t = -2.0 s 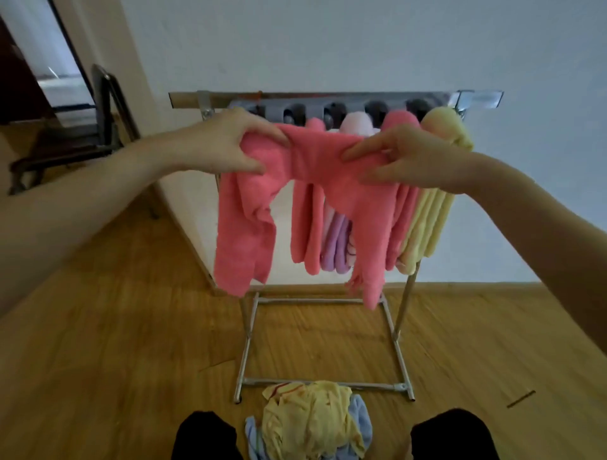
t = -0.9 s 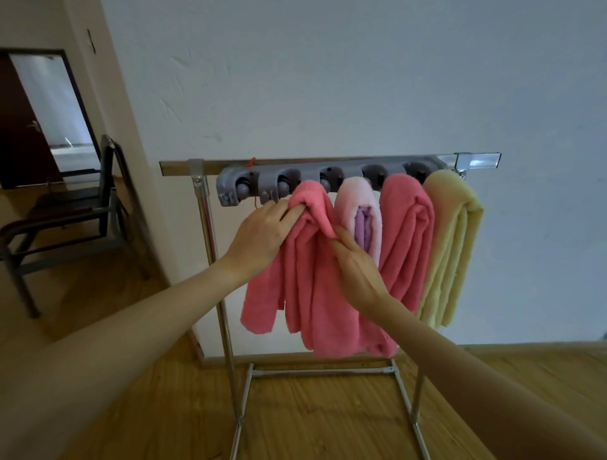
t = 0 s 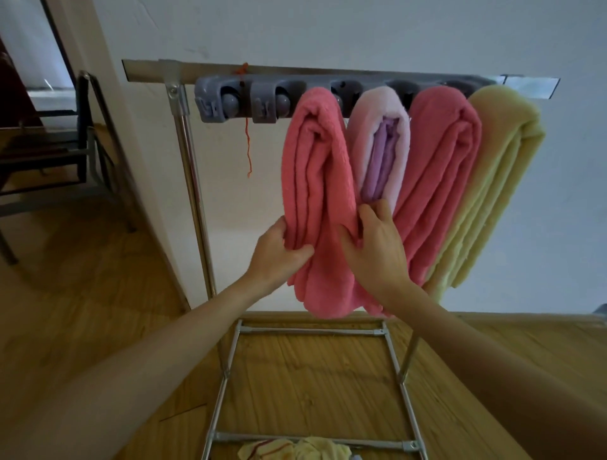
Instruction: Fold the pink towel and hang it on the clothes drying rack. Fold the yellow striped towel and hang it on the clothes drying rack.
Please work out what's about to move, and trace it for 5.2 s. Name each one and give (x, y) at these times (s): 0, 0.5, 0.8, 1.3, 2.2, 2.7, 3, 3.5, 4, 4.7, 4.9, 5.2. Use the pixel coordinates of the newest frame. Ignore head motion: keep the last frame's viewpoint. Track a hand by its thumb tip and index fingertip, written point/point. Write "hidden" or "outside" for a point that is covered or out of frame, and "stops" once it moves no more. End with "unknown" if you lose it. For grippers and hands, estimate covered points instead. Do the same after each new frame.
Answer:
pink towel: hidden (226, 259) (205, 260) (255, 399) hidden hidden hidden hidden hidden hidden hidden hidden
yellow striped towel: (289, 450) (289, 450) (289, 450) (289, 450) (289, 450) (286, 393) (283, 411) (311, 455) outside outside outside outside
left hand: (311, 245)/(306, 226) (247, 226)/(242, 221) (236, 223)/(233, 217) (283, 285)/(283, 277) outside (279, 447)/(263, 454) (284, 444)/(282, 442) outside outside outside outside outside
right hand: (341, 222)/(356, 228) (308, 232)/(316, 237) (298, 233)/(301, 233) (327, 285)/(328, 265) outside outside outside (327, 449)/(323, 435) outside outside outside outside

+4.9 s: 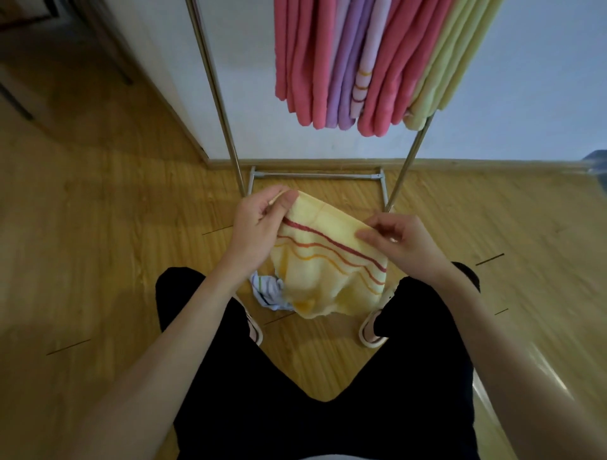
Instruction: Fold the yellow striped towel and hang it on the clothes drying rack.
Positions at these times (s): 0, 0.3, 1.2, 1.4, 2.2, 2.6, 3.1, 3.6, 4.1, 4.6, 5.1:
yellow striped towel: (327, 258) (306, 260) (320, 274) (337, 275) (327, 268) (328, 282) (348, 264) (338, 251) (316, 253) (336, 259) (339, 256)
left hand: (294, 190)/(298, 209) (255, 178)/(266, 199) (264, 221)/(277, 219) (289, 251)/(314, 225) (342, 213)/(347, 210) (347, 214)/(342, 210) (336, 230)/(337, 217) (281, 203)/(279, 192) (267, 181)/(266, 174) (307, 234)/(317, 226) (311, 257)/(338, 254)
right hand: (359, 232)/(357, 238) (368, 258)/(367, 264) (379, 225)/(381, 246) (376, 216)/(378, 236) (356, 208)/(351, 197) (353, 212)/(336, 201) (379, 204)/(364, 198) (399, 196)/(387, 195) (383, 191)/(370, 182) (395, 178)/(381, 175) (385, 176)/(370, 173)

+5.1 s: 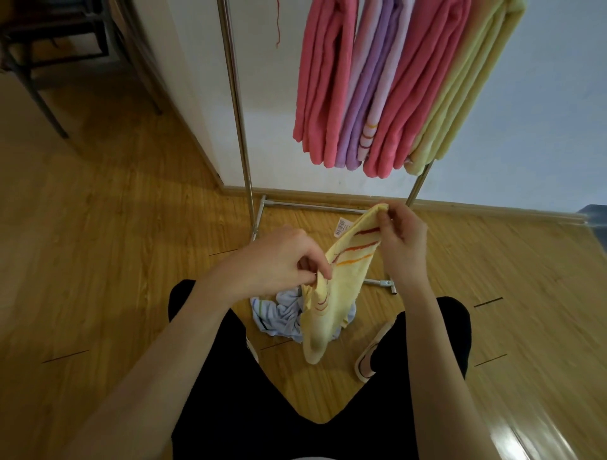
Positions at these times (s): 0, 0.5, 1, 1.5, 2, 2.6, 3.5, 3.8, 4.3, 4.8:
yellow striped towel: (340, 280) (342, 301) (317, 307) (314, 288) (337, 277) (334, 250) (311, 290) (303, 283) (312, 230) (267, 83)
left hand: (315, 276)/(339, 275) (338, 285)/(346, 292) (344, 247)/(336, 245) (341, 237)/(331, 235) (371, 228)/(353, 178) (332, 289)/(316, 286) (339, 260)/(330, 267) (322, 252)/(317, 253) (269, 215)/(288, 220) (234, 49)/(234, 20)
right hand: (383, 212)/(371, 208) (372, 222)/(362, 216) (349, 241)/(340, 227) (346, 240)/(336, 224) (368, 217)/(367, 198) (378, 194)/(380, 179) (347, 252)/(326, 251) (329, 263)/(325, 263) (347, 225)/(326, 217) (271, 23)/(293, 76)

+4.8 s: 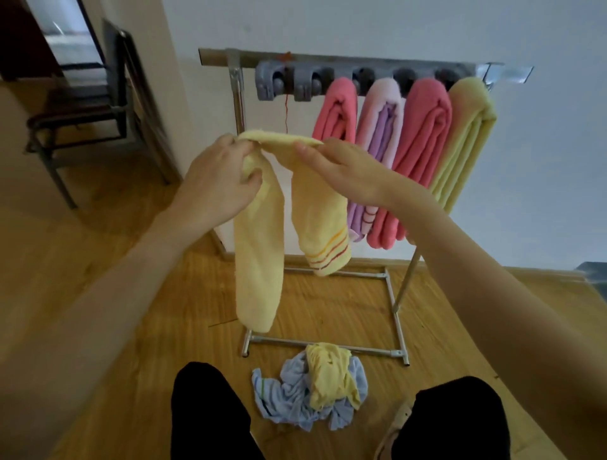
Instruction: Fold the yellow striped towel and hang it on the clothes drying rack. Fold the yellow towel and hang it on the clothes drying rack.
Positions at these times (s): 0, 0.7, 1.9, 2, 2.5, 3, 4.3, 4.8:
yellow striped towel: (285, 180) (265, 104) (288, 134) (286, 140) (282, 185) (313, 174) stops
plain yellow towel: (331, 376) (331, 376) (331, 376) (331, 376) (331, 376) (331, 376) (329, 366) (349, 364)
left hand: (261, 161)/(261, 138) (260, 91)/(270, 73) (286, 143)/(300, 118) (288, 156)/(296, 128) (290, 221)/(277, 214) (283, 275)/(284, 265) (326, 376)/(327, 378) (341, 372)/(335, 381)
right hand: (297, 146)/(312, 181) (294, 76)/(296, 72) (317, 158)/(314, 139) (316, 160)/(314, 139) (304, 201)/(302, 177) (319, 280)/(312, 262) (336, 372)/(337, 375) (359, 333)/(358, 335)

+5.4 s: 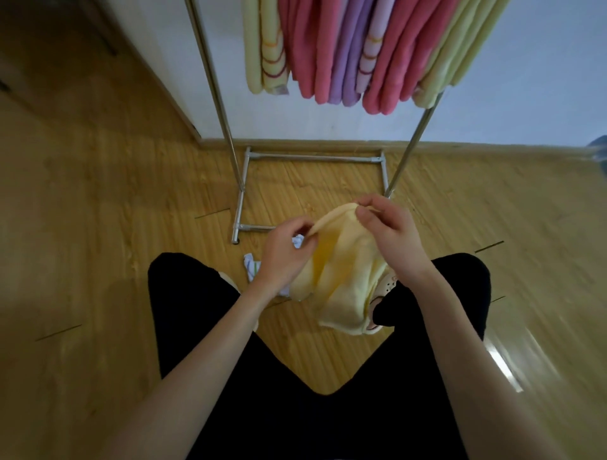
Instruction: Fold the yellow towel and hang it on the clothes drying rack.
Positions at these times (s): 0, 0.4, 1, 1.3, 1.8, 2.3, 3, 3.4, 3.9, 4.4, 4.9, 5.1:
plain yellow towel: (341, 270) (343, 259) (333, 242) (339, 232) (322, 270) (335, 267) (318, 259) (334, 275) (395, 303) (395, 309) (373, 298) (381, 296)
left hand: (316, 235)/(319, 232) (287, 236)/(288, 250) (333, 163)/(326, 190) (341, 159)/(330, 183) (329, 205)/(321, 222) (279, 170)/(276, 198) (271, 140)/(292, 150) (262, 144)/(279, 149) (270, 131)/(266, 142) (312, 208)/(373, 183) (325, 254)/(366, 250) (351, 256)/(343, 245)
right hand: (355, 207)/(348, 212) (400, 202)/(389, 206) (351, 232)/(358, 203) (349, 209)/(355, 201) (379, 160)/(376, 158) (403, 172)/(404, 169) (363, 246)/(340, 234) (348, 234)/(349, 230) (425, 152)/(428, 145) (413, 157)/(407, 143) (382, 177)/(373, 165) (388, 175)/(383, 161)

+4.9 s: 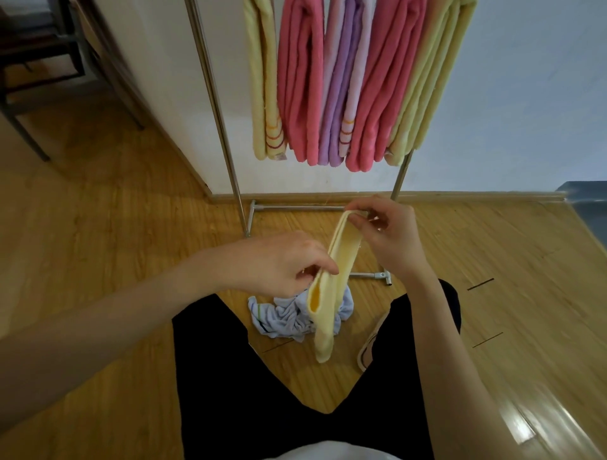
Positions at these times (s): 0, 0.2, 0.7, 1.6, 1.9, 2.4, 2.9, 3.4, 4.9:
plain yellow towel: (332, 280) (336, 278) (325, 282) (339, 266) (341, 255) (321, 246) (337, 254) (308, 280) (276, 130)
left hand: (312, 271)/(343, 269) (330, 271)/(325, 264) (353, 226)/(338, 221) (360, 190)/(347, 194) (362, 189)/(358, 181) (315, 265)/(310, 256) (313, 260)/(304, 271) (331, 253)/(333, 254) (245, 115)/(258, 135)
right hand: (352, 216)/(345, 208) (356, 215)/(351, 205) (351, 210)/(350, 201) (358, 213)/(358, 189) (367, 189)/(361, 169) (342, 183)/(335, 161) (417, 215)/(425, 198) (363, 241)/(359, 227) (307, 113)/(295, 114)

